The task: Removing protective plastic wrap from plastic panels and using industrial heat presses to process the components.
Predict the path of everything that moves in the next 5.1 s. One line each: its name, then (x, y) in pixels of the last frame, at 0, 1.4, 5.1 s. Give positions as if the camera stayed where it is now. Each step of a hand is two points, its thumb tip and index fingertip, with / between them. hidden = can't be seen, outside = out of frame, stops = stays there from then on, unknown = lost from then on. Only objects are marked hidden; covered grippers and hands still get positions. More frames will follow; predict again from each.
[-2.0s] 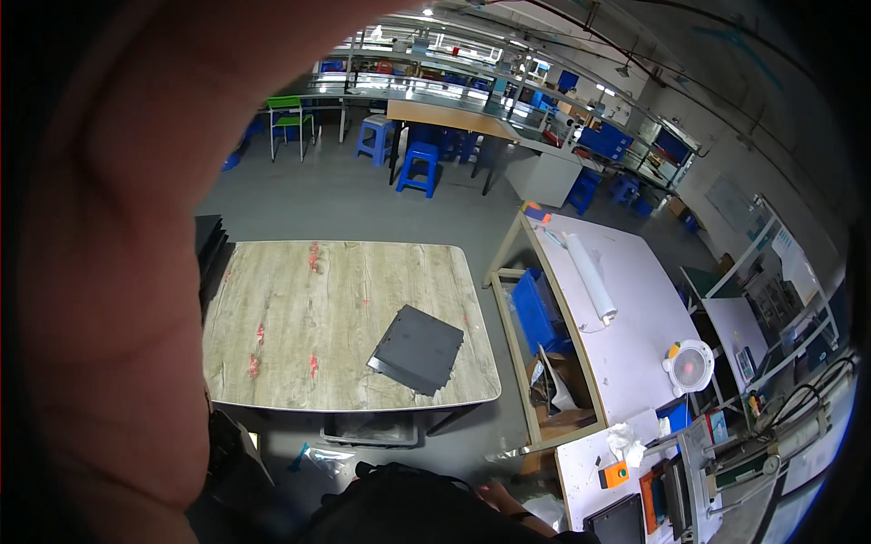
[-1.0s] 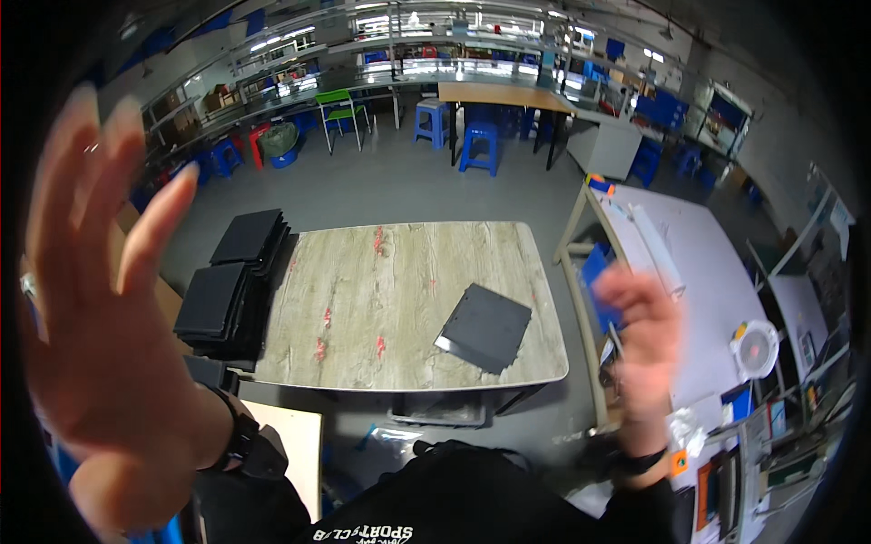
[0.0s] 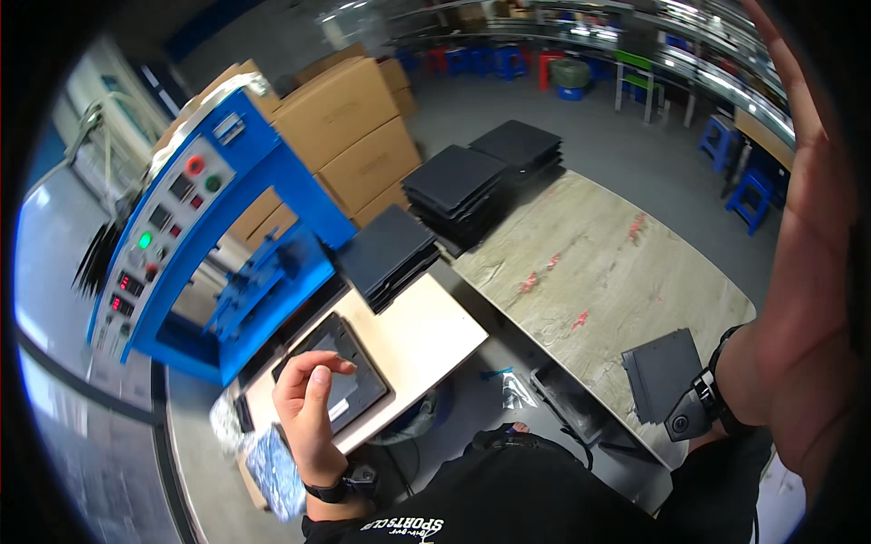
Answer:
left hand: (321, 366)/(332, 356) outside unknown

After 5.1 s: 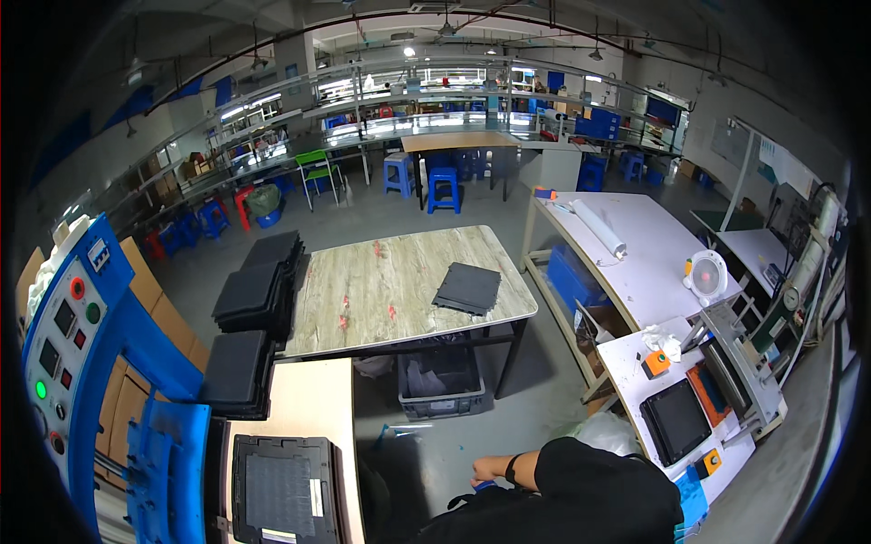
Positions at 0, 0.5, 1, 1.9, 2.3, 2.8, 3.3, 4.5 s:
stack of dark plastic panels: hidden hidden hidden outside outside outside (254, 530) (499, 330)
clear plastic wrap: hidden hidden hidden outside outside outside (258, 532) (470, 342)
blue protective film: hidden hidden hidden outside outside outside (250, 531) (500, 324)
right hand: (479, 476)/(482, 478) (440, 479)/(444, 473) outside unknown

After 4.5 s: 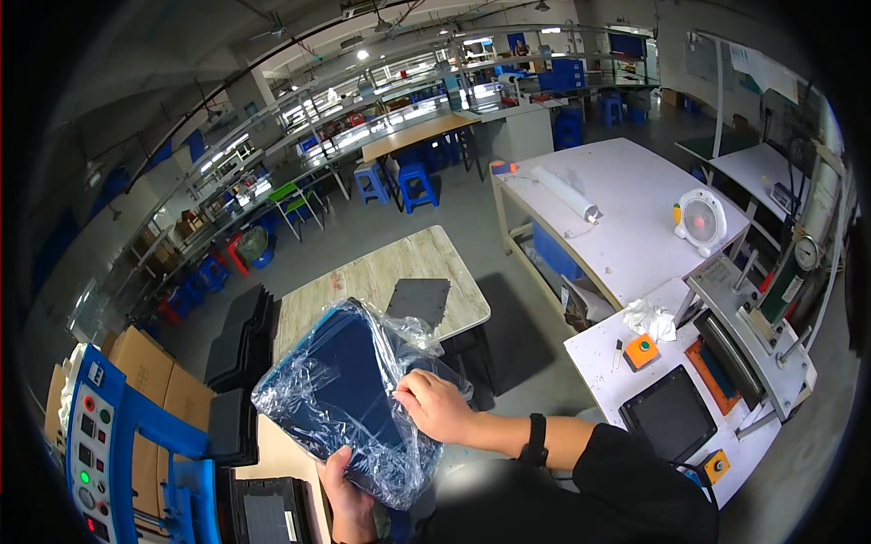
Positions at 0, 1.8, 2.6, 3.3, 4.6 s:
stack of dark plastic panels: (351, 401) (333, 423) (346, 423) (398, 384) (442, 414)
clear plastic wrap: (361, 398) (316, 439) (323, 426) (398, 390) (433, 419)
blue protective film: (351, 394) (338, 418) (350, 417) hidden hidden
left hand: (342, 450)/(342, 426) (308, 473)/(309, 448) (311, 469)/(306, 431) (321, 401)/(347, 373) (383, 390)/(405, 389)
right hand: (396, 395)/(404, 385) (408, 351)/(420, 350) (399, 383)/(403, 359) (448, 351)/(414, 358) (435, 383)/(403, 400)

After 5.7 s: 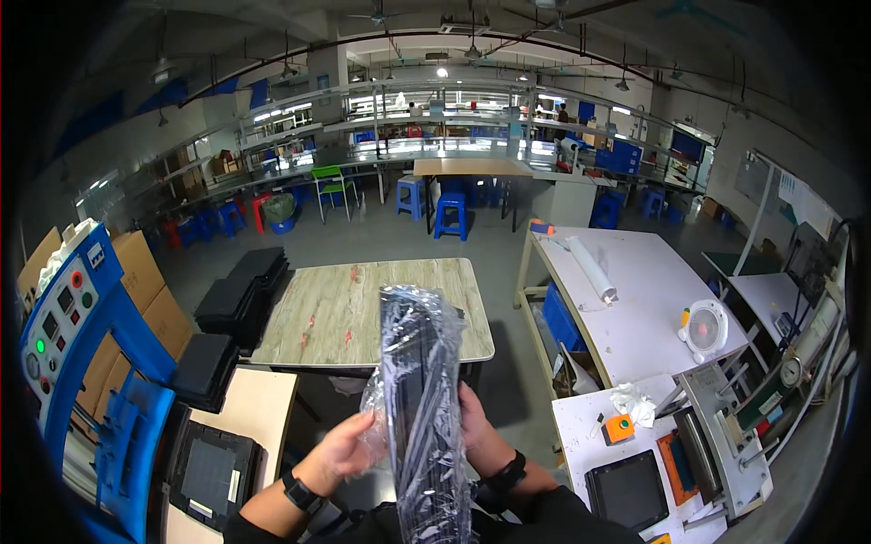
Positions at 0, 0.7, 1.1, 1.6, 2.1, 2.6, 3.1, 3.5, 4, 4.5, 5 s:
stack of dark plastic panels: (425, 415) (499, 402) (441, 386) (438, 394) (442, 412) (436, 408) (465, 353) (480, 343) (469, 386) (459, 411) (489, 393)
clear plastic wrap: (416, 415) (465, 404) (434, 396) (430, 401) (424, 375) (400, 363) (429, 308) (416, 289) (431, 368) (401, 415) (384, 405)
left hand: (374, 414)/(404, 412) (417, 446)/(416, 461) (387, 413)/(404, 412) (404, 341)/(431, 357) (365, 255)/(381, 258) (309, 263)/(307, 223) (406, 349)/(365, 261) (413, 328)/(396, 282) (427, 327)/(424, 321) (419, 390)/(413, 379) (343, 363)/(336, 372)
right hand: (458, 379)/(421, 381) (479, 380)/(448, 378) (503, 381)/(472, 364) (485, 387)/(452, 378) (488, 402)/(457, 396) (494, 396)/(466, 382) (528, 378)/(520, 347) (517, 388)/(539, 339) (499, 412)/(518, 387) (490, 429)/(506, 403) (522, 416)/(538, 377)

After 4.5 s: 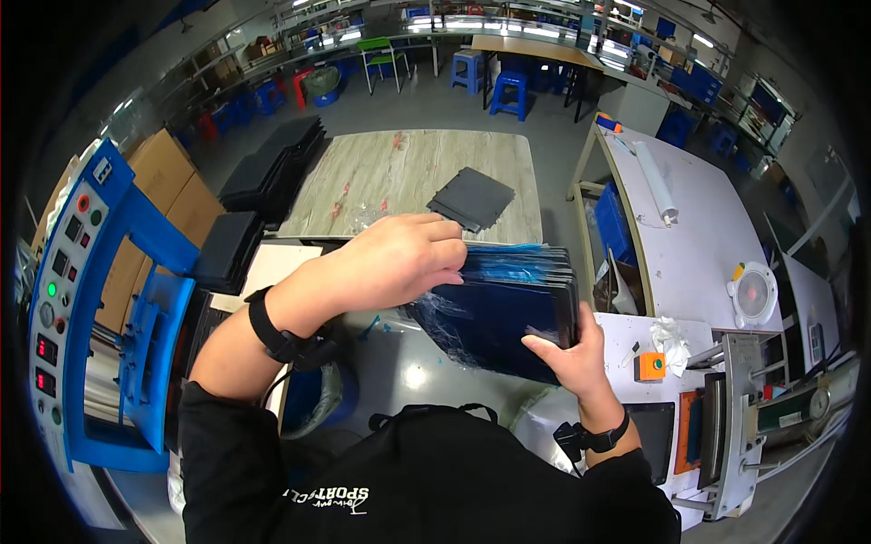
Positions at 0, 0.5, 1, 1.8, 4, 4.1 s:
stack of dark plastic panels: (497, 310) (543, 295) (602, 213) (298, 270) (316, 274) (319, 276)
clear plastic wrap: (425, 310) (410, 290) (411, 283) (195, 520) (174, 514) (175, 518)
blue protective film: hidden hidden (615, 223) (305, 265) (317, 272) (320, 273)
left hand: (452, 280)/(447, 266) (368, 238)/(359, 248) (318, 302)/(326, 302) outside (149, 529)/outside (148, 533)/outside
right hand: (528, 340)/(552, 311) (568, 334)/(595, 289) (662, 272)/(641, 246) (337, 244)/(319, 248) (297, 235)/(303, 235) (298, 239)/(304, 240)

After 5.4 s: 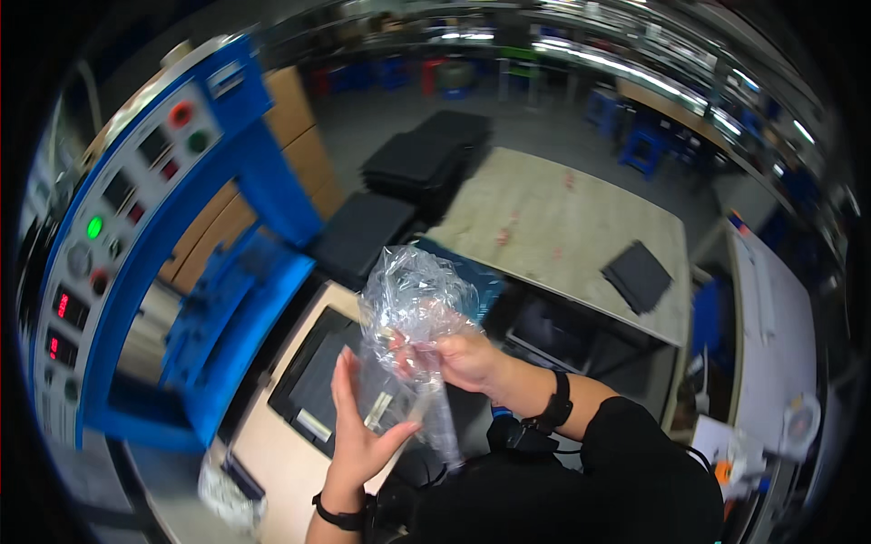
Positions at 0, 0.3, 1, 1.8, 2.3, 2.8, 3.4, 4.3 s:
clear plastic wrap: (415, 320) (443, 367) (590, 381) (557, 431) hidden hidden hidden hidden
blue protective film: (471, 279) (471, 279) (471, 279) (471, 279) (471, 279) (471, 279) (436, 292) (337, 345)
left hand: (416, 417)/(375, 364) (407, 387)/(405, 371) (597, 376)/(593, 339) (350, 504)/(352, 492) (280, 503)/(281, 495) (264, 477)/(267, 472) (293, 429)/(293, 423) (395, 398)/(377, 369)
right hand: (413, 346)/(396, 326) (460, 369)/(444, 346) (582, 395)/(593, 338) (554, 430)/(560, 413) (451, 409)/(459, 396) (482, 283)/(492, 266) (477, 280)/(478, 273) (402, 372)/(388, 368)

